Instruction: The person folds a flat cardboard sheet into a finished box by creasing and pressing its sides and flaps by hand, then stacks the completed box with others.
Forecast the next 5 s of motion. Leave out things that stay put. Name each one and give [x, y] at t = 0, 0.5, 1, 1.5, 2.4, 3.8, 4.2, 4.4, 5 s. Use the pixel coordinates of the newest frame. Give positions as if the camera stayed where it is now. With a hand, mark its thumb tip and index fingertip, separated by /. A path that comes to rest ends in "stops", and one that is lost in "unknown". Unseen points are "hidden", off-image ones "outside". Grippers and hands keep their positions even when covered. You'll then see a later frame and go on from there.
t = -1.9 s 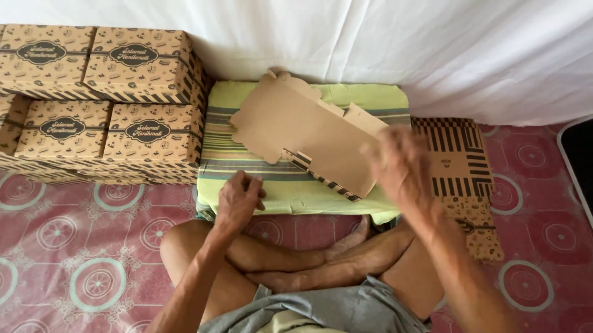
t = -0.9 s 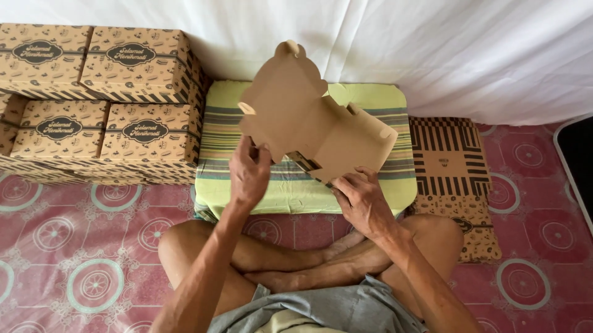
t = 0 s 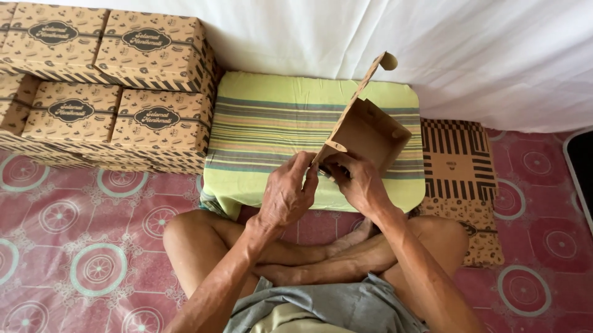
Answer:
left hand: [317, 166]/[319, 160] [324, 171]/[320, 179] [318, 175]/[321, 182] [322, 173]/[323, 179] stops

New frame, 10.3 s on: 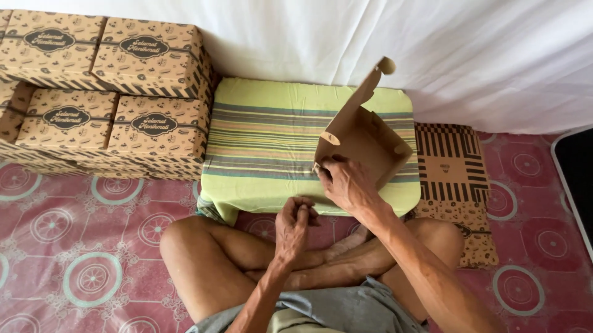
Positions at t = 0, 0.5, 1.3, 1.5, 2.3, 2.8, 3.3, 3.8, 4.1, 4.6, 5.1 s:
brown printed cardboard box: [359, 141] [356, 139] [327, 140] [319, 148] [308, 142] [307, 146] stops
left hand: [304, 207]/[314, 205] [301, 243]/[303, 244] [269, 200]/[276, 201] [282, 204]/[284, 202] [345, 140]/[342, 139] [340, 152]/[340, 149] [342, 153]/[338, 154] [341, 155]/[337, 155] [338, 155]/[337, 155] [341, 153]/[339, 153] [343, 152]/[342, 152]
right hand: [318, 169]/[323, 173] [319, 169]/[324, 177] [385, 140]/[397, 128] [368, 162]/[370, 156] [348, 181]/[351, 173] [352, 159]/[348, 157] [355, 158]/[352, 159] [346, 157]/[347, 159] stops

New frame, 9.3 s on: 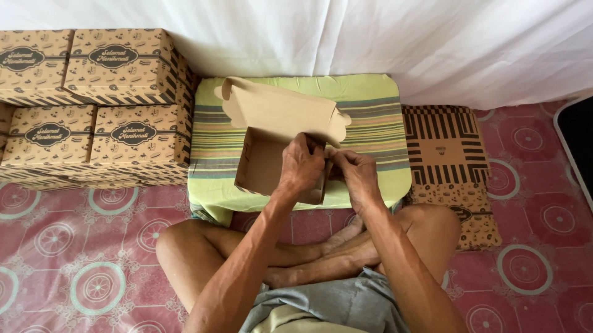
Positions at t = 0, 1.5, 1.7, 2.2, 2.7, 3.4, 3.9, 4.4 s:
left hand: [322, 146]/[318, 150] [316, 150]/[315, 153] [316, 155]/[311, 158] [250, 144]/[230, 150] [252, 149]/[250, 158] [258, 149]/[253, 161] [261, 190]/[254, 200] [262, 177]/[250, 203]
right hand: [332, 151]/[327, 158] [321, 152]/[325, 157] [325, 155]/[328, 164] [319, 155]/[331, 171] [324, 152]/[335, 165] [325, 148]/[338, 156] [329, 174]/[342, 187] [328, 162]/[342, 180]

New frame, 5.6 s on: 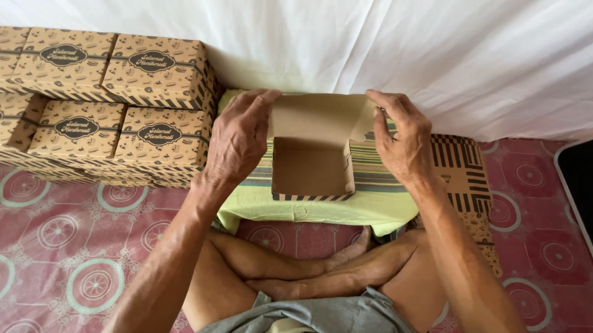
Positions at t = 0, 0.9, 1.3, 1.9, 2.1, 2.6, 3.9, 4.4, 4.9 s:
brown printed cardboard box: [313, 148] [314, 147] [310, 149] [332, 144] [338, 144] [345, 142] stops
left hand: [263, 107]/[280, 92] [274, 125]/[278, 109] [271, 122]/[278, 95] [298, 131]/[300, 116] [295, 129]/[296, 117] [299, 142]/[304, 136] [312, 151]/[312, 150] stops
right hand: [379, 111]/[368, 91] [367, 131]/[362, 116] [376, 131]/[363, 115] [360, 120]/[348, 106] [334, 164]/[339, 149] [319, 147]/[321, 150] [320, 156]/[323, 157] [324, 161]/[323, 160] [326, 163]/[326, 157]

